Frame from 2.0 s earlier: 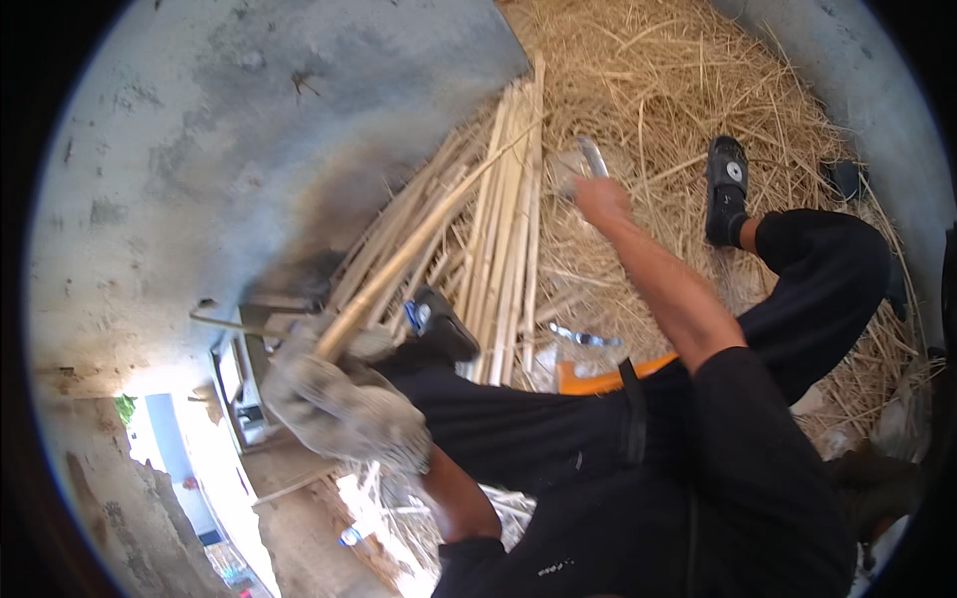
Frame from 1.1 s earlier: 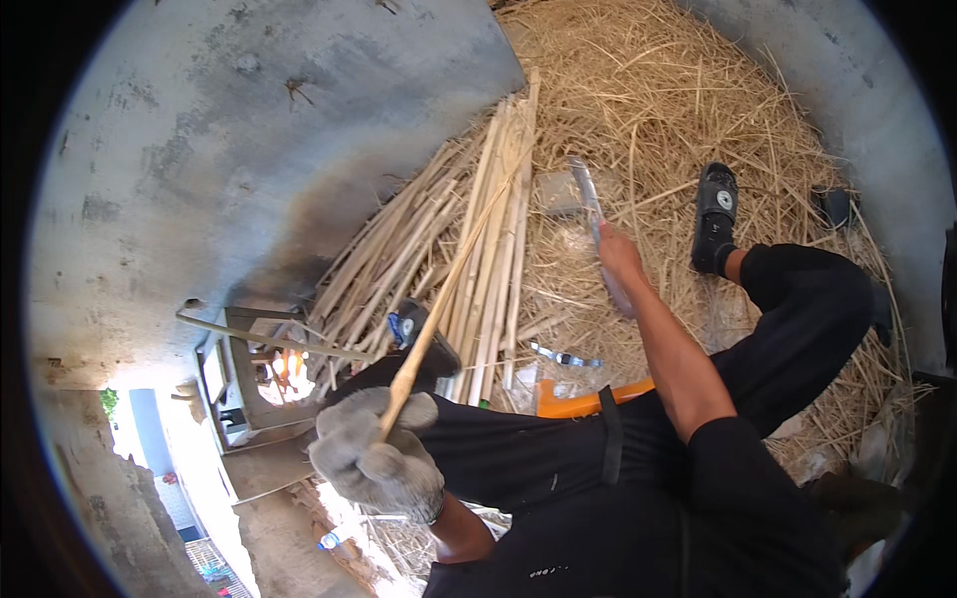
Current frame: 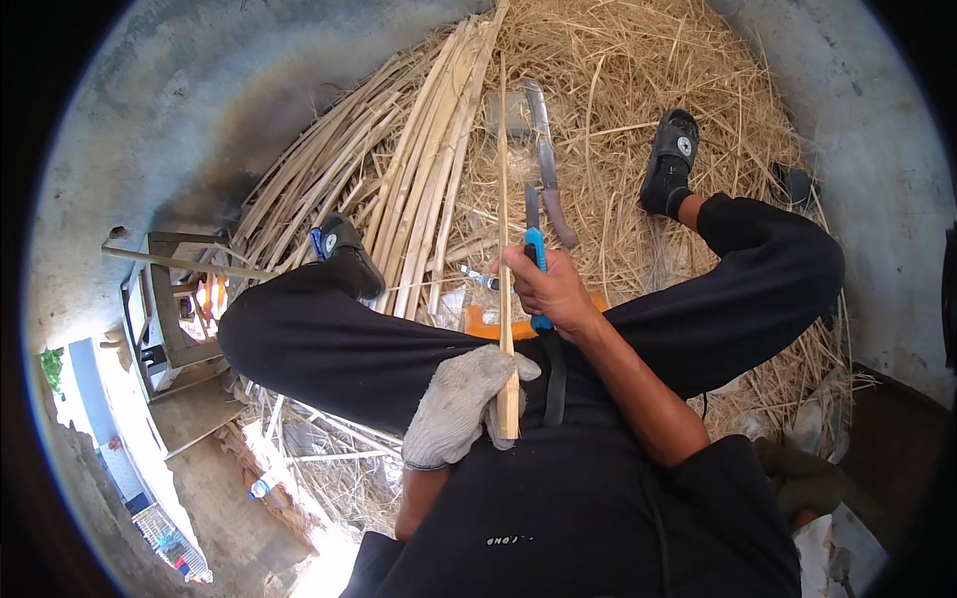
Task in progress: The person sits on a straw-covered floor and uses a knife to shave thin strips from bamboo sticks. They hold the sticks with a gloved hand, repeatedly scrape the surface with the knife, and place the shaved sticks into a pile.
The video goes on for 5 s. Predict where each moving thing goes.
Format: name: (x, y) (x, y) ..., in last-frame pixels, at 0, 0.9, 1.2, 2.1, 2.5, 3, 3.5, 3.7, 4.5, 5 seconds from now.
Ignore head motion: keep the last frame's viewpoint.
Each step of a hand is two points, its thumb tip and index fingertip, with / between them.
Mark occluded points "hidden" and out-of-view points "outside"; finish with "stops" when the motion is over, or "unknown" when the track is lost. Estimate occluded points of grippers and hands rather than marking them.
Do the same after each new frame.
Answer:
long bamboo strip: (505, 262) (494, 278) (480, 268) (449, 264) (460, 251) (477, 259) (452, 256) (445, 265) (456, 246) (473, 244)
blue utility knife: (534, 247) (553, 189) (502, 279) (470, 300) (492, 278) (490, 207) (468, 274) (459, 250) (461, 260) (545, 163)
left hand: (502, 353)/(522, 368) (484, 366)/(508, 369) (472, 355)/(503, 355) (435, 347)/(454, 352) (438, 350)/(458, 352) (464, 355)/(485, 358) (432, 351)/(453, 350) (430, 349)/(447, 350) (443, 344)/(469, 349) (458, 351)/(489, 346)
right hand: (509, 252)/(505, 272) (536, 215)/(545, 218) (492, 280)/(500, 280) (468, 286)/(474, 287) (487, 281)/(495, 284) (501, 217)/(511, 222) (477, 275)/(481, 275) (473, 251)/(480, 253) (470, 261)/(479, 263) (545, 174)/(557, 188)

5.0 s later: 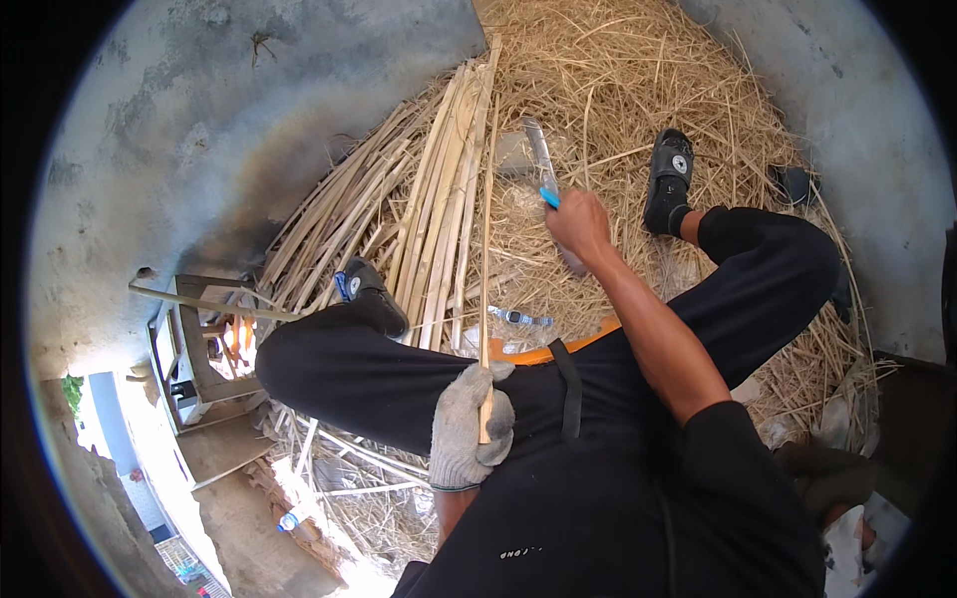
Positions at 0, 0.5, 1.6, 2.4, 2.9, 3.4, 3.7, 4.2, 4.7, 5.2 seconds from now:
long bamboo strip: (484, 277) (467, 289) (471, 278) (488, 266) (523, 304) (504, 309) (494, 306) (497, 298) (489, 285) (495, 281)
blue utility knife: (549, 197) (483, 267) (486, 217) (601, 155) (569, 278) (522, 299) (503, 286) (527, 306) (513, 245) (509, 205)
left hand: (477, 374)/(504, 368) (467, 369)/(495, 366) (465, 369)/(492, 363) (490, 376)/(509, 361) (545, 415)/(542, 396) (518, 405)/(527, 389) (512, 400)/(523, 384) (508, 405)/(522, 383) (495, 391)/(510, 369) (497, 398)/(514, 378)
right hand: (550, 207)/(562, 220) (492, 268)/(496, 269) (493, 226)/(498, 229) (588, 158)/(600, 171) (553, 293)/(558, 294) (517, 299)/(535, 301) (517, 277)/(523, 279) (511, 298)/(531, 309) (516, 251)/(521, 255) (518, 219)/(523, 224)

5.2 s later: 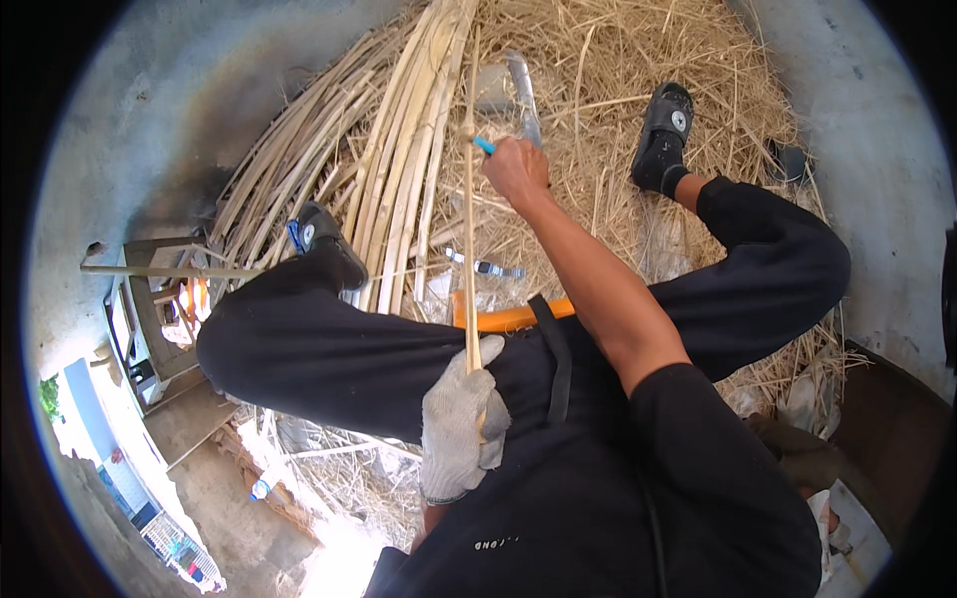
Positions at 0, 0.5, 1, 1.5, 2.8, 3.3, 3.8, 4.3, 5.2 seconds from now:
long bamboo strip: (470, 239) (459, 231) (495, 282) (294, 436) (366, 416) (396, 378) (434, 338) stops
blue utility knife: (483, 145) (578, 84) (539, 266) (577, 250) (521, 284) (481, 368) (500, 251) (484, 256) (476, 344)
left hand: (473, 381)/(491, 354) (465, 387)/(479, 356) (538, 472)/(547, 437) outside/(272, 537) outside (417, 547)/(413, 539) (438, 533)/(426, 531) (466, 520)/(453, 517) (429, 527)/(435, 521)
right hand: (493, 162)/(497, 167) (580, 91)/(587, 94) (525, 277)/(533, 281) (559, 269)/(547, 282) (508, 308)/(506, 311) (472, 395)/(477, 374) (490, 267)/(506, 262) (480, 273)/(496, 268) (467, 363)/(487, 350)

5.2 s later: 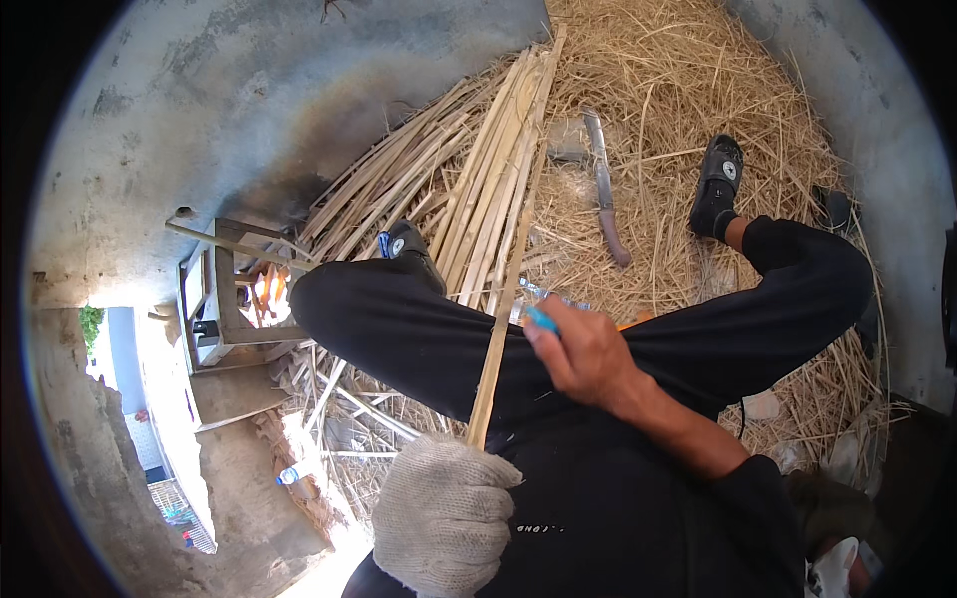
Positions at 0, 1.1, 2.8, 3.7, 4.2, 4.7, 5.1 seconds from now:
long bamboo strip: (505, 302) (487, 297) (470, 280) (445, 293) (444, 286) (469, 269) (462, 278)
blue utility knife: (538, 317) (531, 304) (546, 248) (484, 262) (463, 291) (510, 219) (529, 236)
left hand: (462, 471)/(468, 472) (433, 449)/(446, 459) (291, 553)/(327, 481) (286, 551)/(334, 490) (280, 532)/(335, 478) (295, 529)/(354, 464) (275, 515)/(338, 453)
right hand: (529, 330)/(546, 325) (518, 316)/(534, 318) (543, 257)/(559, 261) (502, 265)/(515, 260) (461, 303)/(481, 293) (512, 229)/(527, 225) (516, 211)/(521, 229)

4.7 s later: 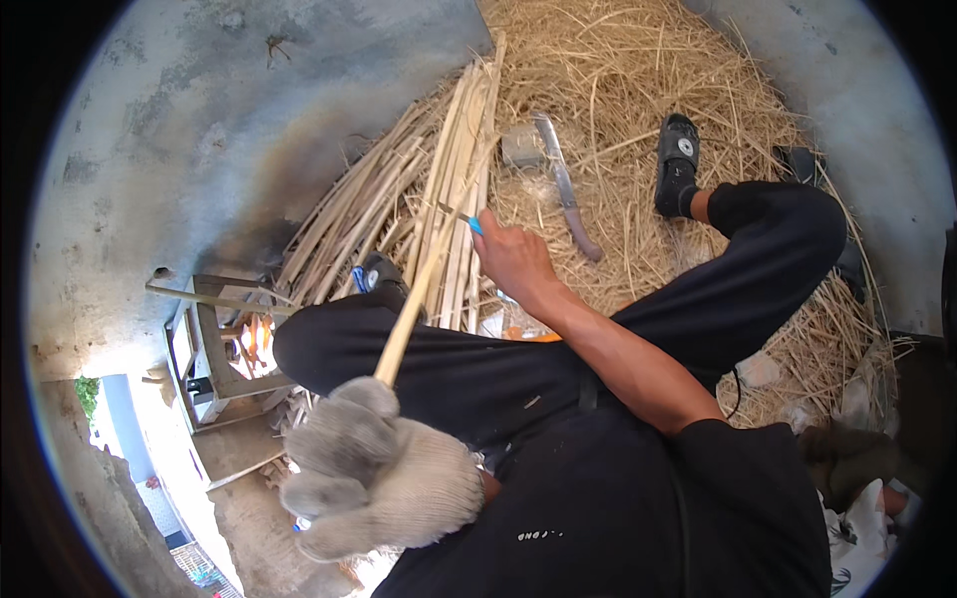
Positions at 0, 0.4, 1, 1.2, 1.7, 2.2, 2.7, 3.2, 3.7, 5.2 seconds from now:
long bamboo strip: (425, 277) (417, 286) (411, 259) (410, 258) (414, 264) (439, 276) (438, 263) (424, 257) (450, 242) (487, 293)
blue utility knife: (473, 224) (494, 238) (574, 178) (486, 223) (591, 218) (511, 218) (485, 218) (472, 226) (614, 201) (507, 342)
left hand: (297, 557)/(345, 486) (279, 547)/(330, 478) (281, 554)/(321, 468) (282, 539)/(326, 474) (290, 494)/(333, 494) (352, 431)/(352, 468) (367, 426)/(366, 459) (376, 417)/(389, 435) (393, 429)/(390, 434) (475, 456)/(466, 478)
right hand: (476, 234)/(490, 228) (476, 216)/(485, 233) (570, 185)/(581, 195) (483, 226)/(498, 222) (579, 209)/(590, 213) (487, 227)/(490, 226) (509, 223)/(517, 222) (476, 235)/(486, 236) (612, 205)/(623, 206) (509, 339)/(515, 329)

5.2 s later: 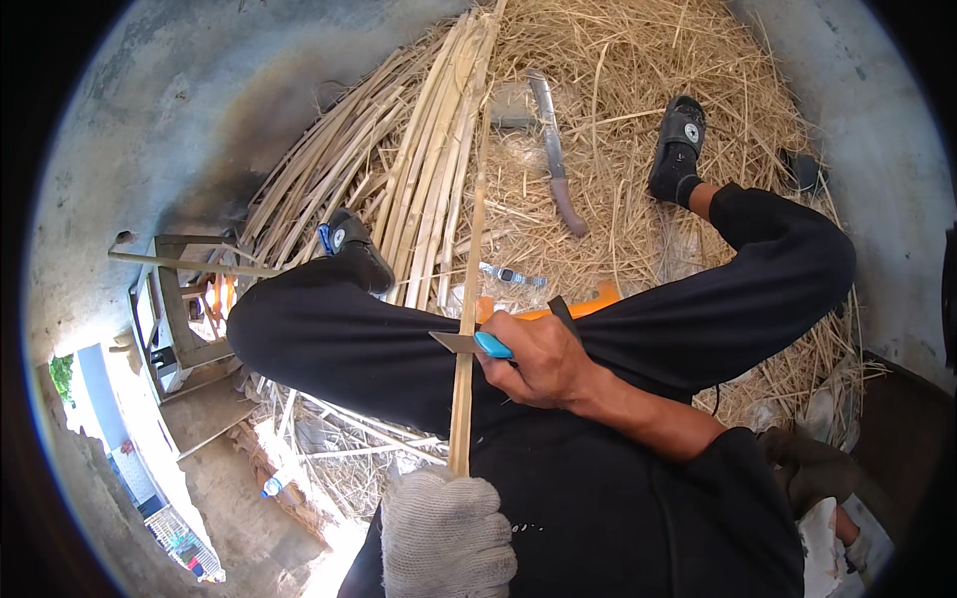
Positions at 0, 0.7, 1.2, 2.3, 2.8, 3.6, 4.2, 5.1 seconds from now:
long bamboo strip: (471, 292) (453, 291) (444, 292) (442, 289) (456, 265) (463, 261) (464, 268) (422, 271)
blue utility knife: (489, 345) (473, 334) (464, 317) (471, 277) (552, 183) (509, 182) (557, 165) (470, 221)
left hand: (449, 470)/(440, 497) (425, 456)/(438, 479) (418, 466)/(429, 467) (435, 463)/(428, 469) (440, 457)/(431, 465) (431, 456)/(424, 465) (419, 448)/(415, 456) (366, 433)/(384, 434)
right hand: (491, 342)/(498, 331) (475, 331)/(484, 321) (454, 339)/(470, 322) (470, 280)/(484, 275) (540, 191)/(548, 198) (481, 194)/(486, 209) (524, 180)/(537, 175) (469, 226)/(477, 237)

